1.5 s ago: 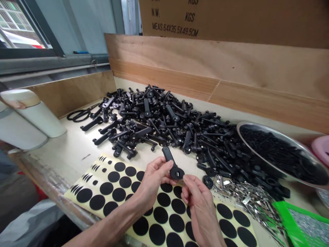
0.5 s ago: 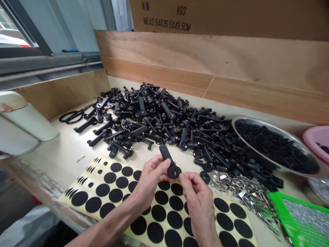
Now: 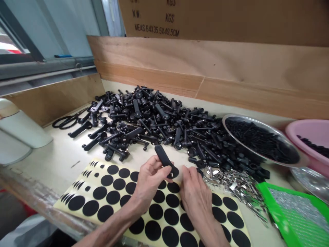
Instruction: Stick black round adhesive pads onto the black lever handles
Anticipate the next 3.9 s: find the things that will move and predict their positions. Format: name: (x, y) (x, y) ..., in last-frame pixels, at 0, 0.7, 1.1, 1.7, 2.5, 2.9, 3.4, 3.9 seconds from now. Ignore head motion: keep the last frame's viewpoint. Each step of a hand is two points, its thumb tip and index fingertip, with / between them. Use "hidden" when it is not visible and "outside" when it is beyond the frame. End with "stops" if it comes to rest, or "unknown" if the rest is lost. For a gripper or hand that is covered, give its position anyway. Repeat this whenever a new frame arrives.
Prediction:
black lever handle: (165, 161) outside hidden hidden hidden hidden hidden hidden
black round adhesive pad: (113, 169) (113, 169) (113, 169) (111, 173) (106, 176) (128, 175) (146, 177) (161, 163)
left hand: (171, 164)/(170, 159) (28, 241)/(55, 212) (101, 188)/(106, 180) (106, 185)/(107, 180) (96, 182)/(99, 174) (120, 176)/(121, 182) (140, 176)/(142, 182) (115, 150)/(121, 153)
right hand: (184, 174)/(178, 167) (152, 178)/(151, 175) (113, 173)/(113, 174) (114, 176)/(112, 179) (110, 181)/(109, 182) (137, 173)/(142, 160) (151, 181)/(152, 188) (165, 169)/(165, 170)

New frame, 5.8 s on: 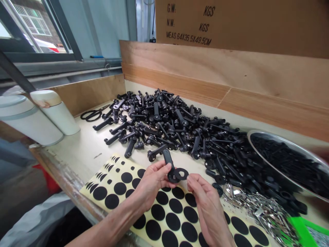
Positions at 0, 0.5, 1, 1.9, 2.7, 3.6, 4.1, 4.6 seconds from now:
black lever handle: (170, 165) (170, 165) (170, 165) (172, 165) (173, 164) (174, 169) (157, 176) hidden
black round adhesive pad: (181, 174) (174, 177) (174, 177) (177, 177) (178, 177) (179, 182) (161, 188) hidden
left hand: (173, 164)/(176, 168) (172, 163)/(176, 169) (173, 163)/(176, 168) (177, 169)/(178, 167) (181, 172)/(181, 167) (180, 172)/(184, 176) (158, 176)/(165, 183) unknown
right hand: (188, 177)/(185, 185) (181, 178)/(180, 187) (181, 178)/(181, 186) (183, 177)/(183, 186) (187, 179)/(183, 186) (190, 175)/(183, 176) (170, 185)/(164, 181) (139, 187)/(137, 187)

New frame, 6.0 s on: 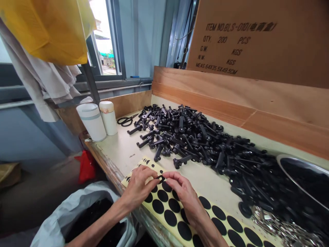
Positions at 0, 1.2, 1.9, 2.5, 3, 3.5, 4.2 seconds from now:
black lever handle: (182, 161) (200, 167) (203, 170) stops
black round adhesive pad: (161, 178) (223, 181) (209, 180) (210, 180) (210, 180) (212, 180) (213, 180)
left hand: (157, 179)/(158, 180) (206, 164)/(206, 172) (209, 168)/(211, 173) (209, 168)/(211, 172) (210, 168)/(210, 172) (216, 175)/(213, 171) (215, 172)/(216, 176)
right hand: (168, 177)/(165, 175) (235, 187)/(230, 194) (219, 184)/(217, 193) (219, 183)/(218, 194) (220, 184)/(219, 195) (221, 184)/(218, 196) (225, 181)/(215, 178)

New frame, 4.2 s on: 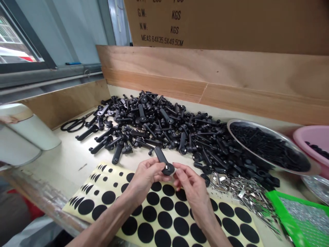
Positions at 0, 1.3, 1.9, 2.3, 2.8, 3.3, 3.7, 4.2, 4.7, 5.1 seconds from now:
black lever handle: (118, 154) (118, 154) (118, 154) (118, 154) (118, 154) (120, 151) (161, 172) (156, 162) (159, 164) (158, 164)
black round adhesive pad: (131, 177) (131, 177) (126, 184) (130, 177) (155, 181) (164, 173) (171, 168) (178, 162) (162, 174) (162, 173)
left hand: (166, 162)/(170, 165) (123, 195)/(128, 185) (121, 194)/(122, 183) (122, 178)/(123, 184) (148, 181)/(149, 187) (120, 158)/(121, 159) (158, 158)/(163, 165) (156, 161)/(160, 165) (159, 163)/(161, 167) (159, 162)/(162, 166)
right hand: (177, 168)/(172, 165) (131, 181)/(131, 183) (128, 179)/(130, 187) (143, 172)/(146, 163) (159, 183)/(162, 190) (167, 179)/(171, 162) (167, 178)/(180, 154) (181, 167)/(182, 169) (169, 172)/(167, 182) (168, 171)/(168, 182)

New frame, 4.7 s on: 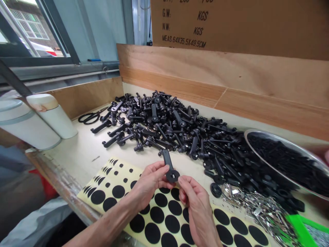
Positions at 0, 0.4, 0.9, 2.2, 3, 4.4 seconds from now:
left hand: (172, 165)/(174, 170) (172, 164)/(174, 169) (171, 165)/(175, 169) (176, 172)/(177, 168) (172, 173)/(177, 173) (127, 202)/(129, 189)
right hand: (181, 176)/(178, 185) (180, 175)/(178, 185) (180, 176)/(179, 186) (182, 177)/(178, 182) (178, 176)/(175, 181) (139, 192)/(138, 197)

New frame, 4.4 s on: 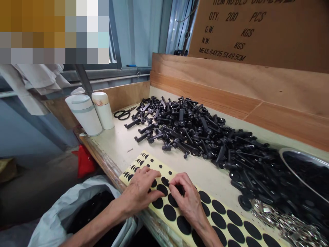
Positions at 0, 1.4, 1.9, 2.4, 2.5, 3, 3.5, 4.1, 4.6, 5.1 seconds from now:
black lever handle: (142, 137) (140, 127) (221, 180) (211, 174) (211, 174) (210, 173) (211, 174) stops
black round adhesive pad: (165, 181) (247, 183) (241, 184) (235, 185) (229, 186) (230, 186) (225, 186) stops
left hand: (162, 190)/(163, 180) (141, 132)/(142, 131) (238, 182)/(234, 170) (221, 173)/(222, 181) (222, 174)/(222, 183) (222, 172)/(221, 179) (223, 172)/(221, 179) (223, 172)/(221, 178) (222, 172)/(222, 179) (225, 173)/(225, 179)
right hand: (173, 184)/(172, 188) (256, 190)/(251, 191) (238, 189)/(240, 176) (245, 188)/(239, 194) (239, 188)/(234, 197) (239, 188)/(237, 200) (232, 186)/(229, 198) (229, 186)/(226, 197) stops

